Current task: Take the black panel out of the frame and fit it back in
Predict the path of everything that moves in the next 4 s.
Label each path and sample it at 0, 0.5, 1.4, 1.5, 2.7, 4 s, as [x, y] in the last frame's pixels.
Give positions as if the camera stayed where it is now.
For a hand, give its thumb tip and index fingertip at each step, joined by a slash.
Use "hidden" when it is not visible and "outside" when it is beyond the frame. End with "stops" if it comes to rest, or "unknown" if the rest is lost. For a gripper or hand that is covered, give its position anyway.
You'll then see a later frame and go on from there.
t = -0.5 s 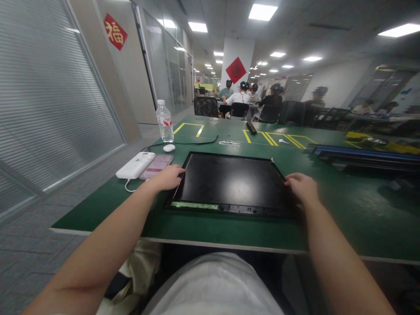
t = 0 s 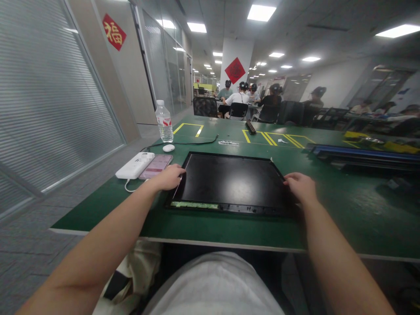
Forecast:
left hand: [179, 178]/[187, 173] [181, 176]/[186, 172] [182, 175]/[187, 172] [181, 175]/[186, 172] [184, 171]/[190, 160] [190, 171]/[191, 164]

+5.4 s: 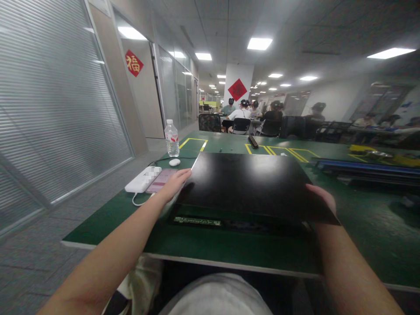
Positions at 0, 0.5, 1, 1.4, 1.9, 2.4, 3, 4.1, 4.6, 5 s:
black flat display panel: [249, 183] [282, 183] [312, 183] [315, 184] [312, 182] [311, 181] [310, 182] hidden [297, 175] [279, 177]
left hand: [192, 171]/[195, 170] [185, 189]/[194, 183] [184, 191]/[195, 185] [184, 191]/[195, 185] [185, 191]/[195, 186] [185, 191]/[195, 187] [185, 192]/[196, 188] [184, 191]/[195, 186] [189, 186]/[196, 181] [190, 180]/[192, 172]

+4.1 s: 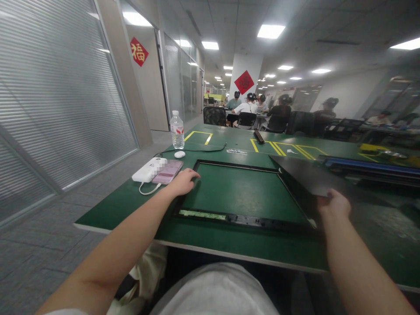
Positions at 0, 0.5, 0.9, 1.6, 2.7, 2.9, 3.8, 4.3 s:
black flat display panel: hidden [304, 172] [286, 173] [255, 176] [235, 177] [235, 179] [238, 184] [238, 184]
left hand: [190, 183]/[200, 179] [194, 178]/[201, 174] [195, 172]/[198, 164] [193, 165]/[197, 163] [194, 165]/[191, 161] [195, 166]/[192, 162] [200, 173]/[196, 169] [200, 173]/[196, 171]

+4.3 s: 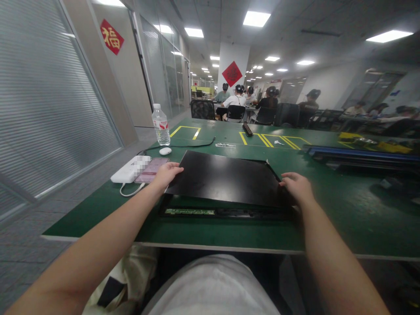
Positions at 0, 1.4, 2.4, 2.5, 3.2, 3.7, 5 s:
left hand: [186, 170]/[182, 167] [186, 170]/[183, 163] [187, 170]/[184, 163] [186, 168]/[184, 162] [187, 175]/[185, 168] [188, 177]/[186, 174] [192, 191]/[194, 176]

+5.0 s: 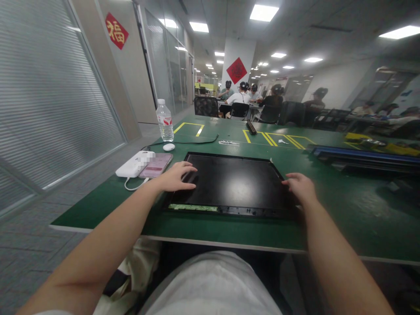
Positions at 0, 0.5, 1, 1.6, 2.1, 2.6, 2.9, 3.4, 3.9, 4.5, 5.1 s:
left hand: [195, 187]/[197, 173] [188, 202]/[199, 177] [184, 203]/[201, 177] [185, 201]/[204, 177] [191, 180]/[190, 168] [183, 174]/[187, 166] [180, 173]/[187, 166] [179, 173]/[188, 167] [181, 171]/[188, 164] [185, 167]/[184, 157] [189, 169]/[184, 157]

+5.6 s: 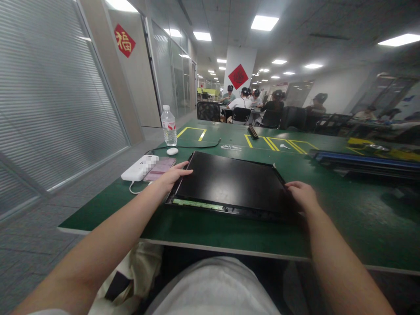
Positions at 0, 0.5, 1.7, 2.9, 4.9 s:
black flat display panel: [234, 180] [234, 179] [236, 180] [237, 166] [314, 177]
left hand: [194, 172]/[190, 162] [194, 172]/[193, 161] [196, 177]/[201, 159] [186, 165]/[193, 147] [200, 182]/[199, 175]
right hand: [290, 189]/[285, 187] [290, 189]/[285, 187] [291, 190]/[286, 186] [293, 176]/[289, 175] [329, 187]/[338, 185]

